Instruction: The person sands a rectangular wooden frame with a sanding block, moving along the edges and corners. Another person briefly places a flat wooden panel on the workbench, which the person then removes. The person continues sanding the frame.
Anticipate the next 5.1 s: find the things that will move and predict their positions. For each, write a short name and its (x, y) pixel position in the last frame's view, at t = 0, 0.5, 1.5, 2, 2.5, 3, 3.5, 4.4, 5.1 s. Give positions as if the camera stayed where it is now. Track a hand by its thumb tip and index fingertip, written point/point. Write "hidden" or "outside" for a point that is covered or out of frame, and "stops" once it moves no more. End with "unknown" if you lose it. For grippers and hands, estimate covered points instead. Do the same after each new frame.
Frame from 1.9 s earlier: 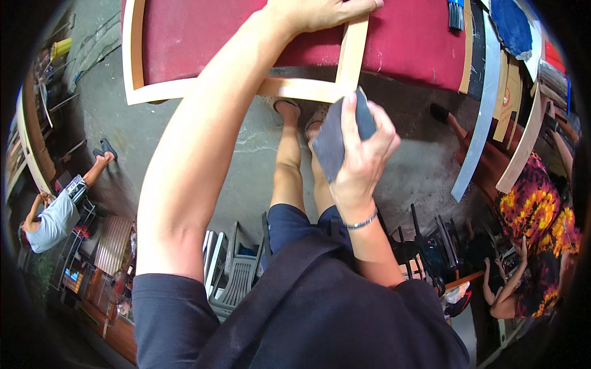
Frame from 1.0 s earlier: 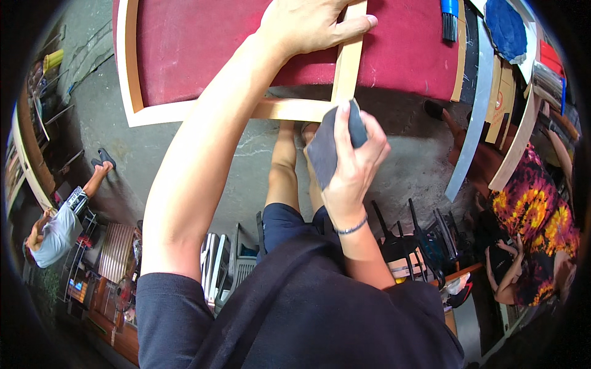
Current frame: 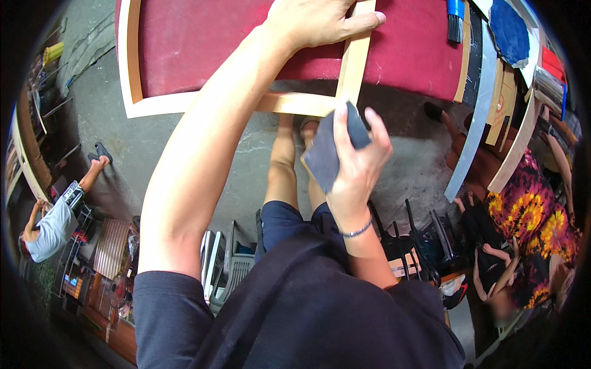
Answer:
gray sandpaper sanding block: (333, 146) (342, 152) (343, 147) (337, 135) (329, 129) (329, 137) (342, 146) (328, 130) (350, 151)
right hand: (339, 144)/(338, 109) (349, 147)/(342, 116) (353, 143)/(342, 112) (349, 132)/(340, 99) (340, 128)/(331, 94) (340, 136)/(330, 104) (350, 140)/(342, 109) (340, 129)/(326, 97) (357, 148)/(347, 117)

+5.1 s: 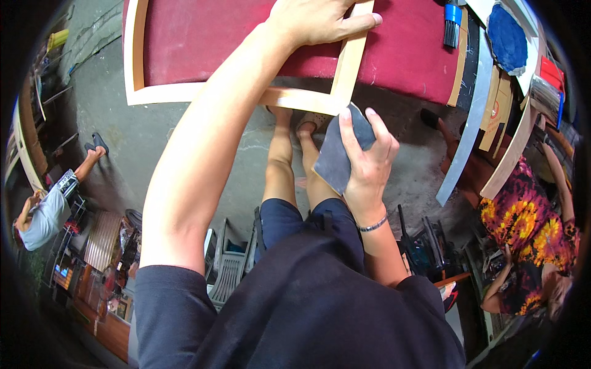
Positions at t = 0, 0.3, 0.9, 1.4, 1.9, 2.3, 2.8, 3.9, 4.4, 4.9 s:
gray sandpaper sanding block: (342, 148) (343, 145) (335, 139) (401, 164) (401, 161) (366, 165) (305, 142) (283, 125) (300, 125) (302, 123)
rectangular wooden frame: (241, 25) (241, 26) (241, 27) (247, 17) (247, 17) (247, 17) outside outside stops
right hand: (349, 145)/(340, 114) (351, 146)/(342, 113) (346, 137)/(335, 105) (393, 159)/(396, 136) (399, 160)/(385, 144) (363, 160)/(350, 144) (309, 131)/(315, 118) (295, 105)/(319, 95) (307, 106)/(327, 97) (310, 101)/(331, 91)

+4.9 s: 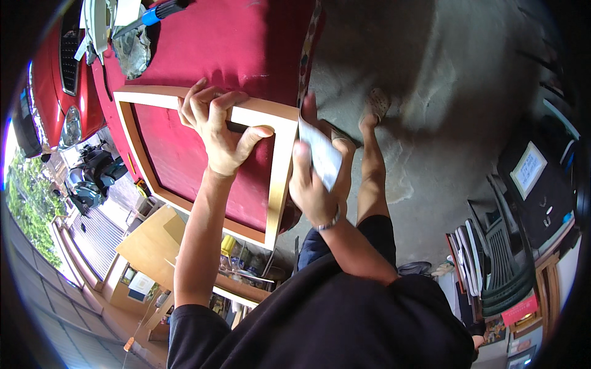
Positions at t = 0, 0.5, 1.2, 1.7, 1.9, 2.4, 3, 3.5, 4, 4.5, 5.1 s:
gray sandpaper sanding block: (320, 153) (317, 155) (306, 187) (305, 186) (312, 174) (319, 153) (309, 184) (310, 183) (312, 167) (313, 161) (306, 182)
right hand: (296, 143)/(294, 111) (294, 145)/(296, 109) (287, 171)/(292, 132) (288, 175)/(291, 139) (291, 160)/(294, 124) (296, 142)/(295, 109) (289, 172)/(291, 133) (289, 167)/(291, 132) (294, 156)/(295, 124) (293, 150)/(294, 115) (284, 165)/(291, 125)

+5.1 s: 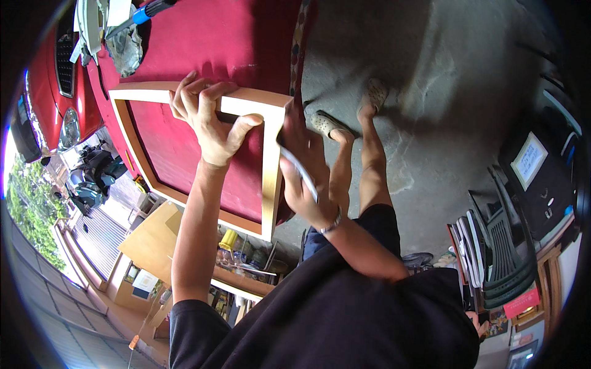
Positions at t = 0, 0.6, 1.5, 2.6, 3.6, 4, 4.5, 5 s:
gray sandpaper sanding block: (300, 171) (306, 145) (308, 151) (419, 120) (315, 195) (325, 197) (325, 191) (325, 184)
rectangular wooden frame: (199, 152) (199, 153) (200, 152) (217, 132) (203, 188) (202, 189) (211, 184) (211, 187)
left hand: (271, 118)/(230, 83) (269, 117)/(230, 82) (272, 116)/(233, 83) (204, 194)/(195, 193) (227, 133)/(187, 108) (226, 129)/(188, 104) stops
right hand: (278, 154)/(283, 113) (286, 136)/(288, 101) (283, 142)/(286, 103) (423, 122)/(403, 102) (301, 200)/(287, 181) (305, 199)/(294, 178) (314, 199)/(301, 179) (307, 188)/(299, 172)

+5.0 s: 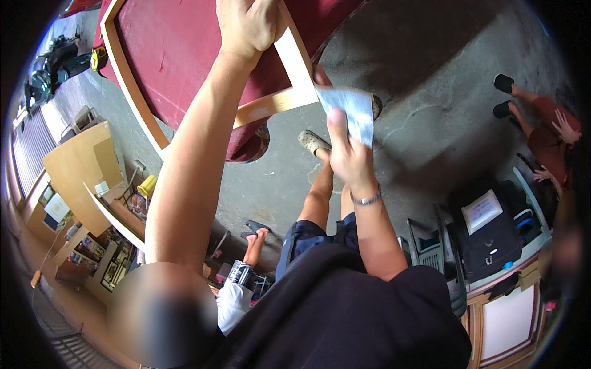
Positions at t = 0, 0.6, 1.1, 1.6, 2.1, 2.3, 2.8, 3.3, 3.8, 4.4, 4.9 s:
gray sandpaper sanding block: (349, 113) (347, 115) (346, 119) (346, 131) (345, 131) (332, 116) (342, 107) (335, 96) (359, 143) (295, 131) (338, 107)
rectangular wooden frame: (201, 51) (208, 43) (209, 42) (205, 44) (204, 48) (203, 47) (204, 46) (208, 40) (208, 26) (217, 31) (218, 29)
right hand: (328, 107)/(319, 90) (326, 107)/(317, 95) (328, 112)/(314, 91) (329, 120)/(315, 95) (323, 114)/(313, 82) (311, 114)/(307, 75) (327, 111)/(313, 86) (323, 105)/(311, 91) (344, 134)/(340, 119) (288, 110)/(314, 87) (302, 101)/(319, 82)

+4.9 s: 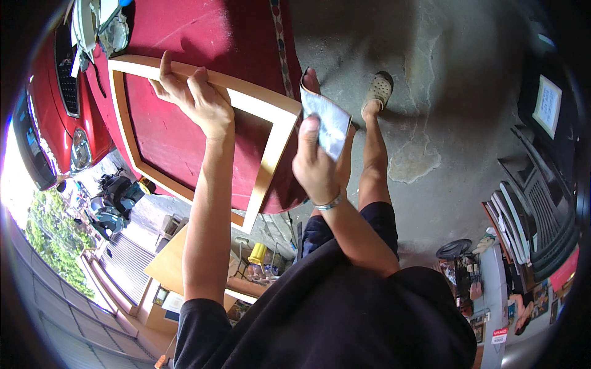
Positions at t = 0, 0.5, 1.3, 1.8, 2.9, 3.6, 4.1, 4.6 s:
gray sandpaper sanding block: (326, 122) (332, 121) (392, 101) (329, 147) (302, 166) (309, 157) (363, 154) (435, 129)
rectangular wooden frame: (199, 135) (198, 134) (201, 138) (201, 138) (197, 142) (199, 139) (189, 141) (184, 146)
left hand: (205, 71)/(204, 72) (205, 73)/(205, 72) (330, 170)/(324, 130) (224, 90)/(212, 59) (237, 81)/(218, 50) (238, 84)/(220, 51) (237, 81)/(215, 42) (288, 114)/(238, 58)
right hand: (292, 140)/(296, 114) (312, 126)/(298, 109) (385, 102)/(370, 110) (307, 143)/(310, 110) (284, 159)/(289, 122) (291, 141)/(300, 113) (337, 148)/(325, 109) (411, 130)/(406, 98)

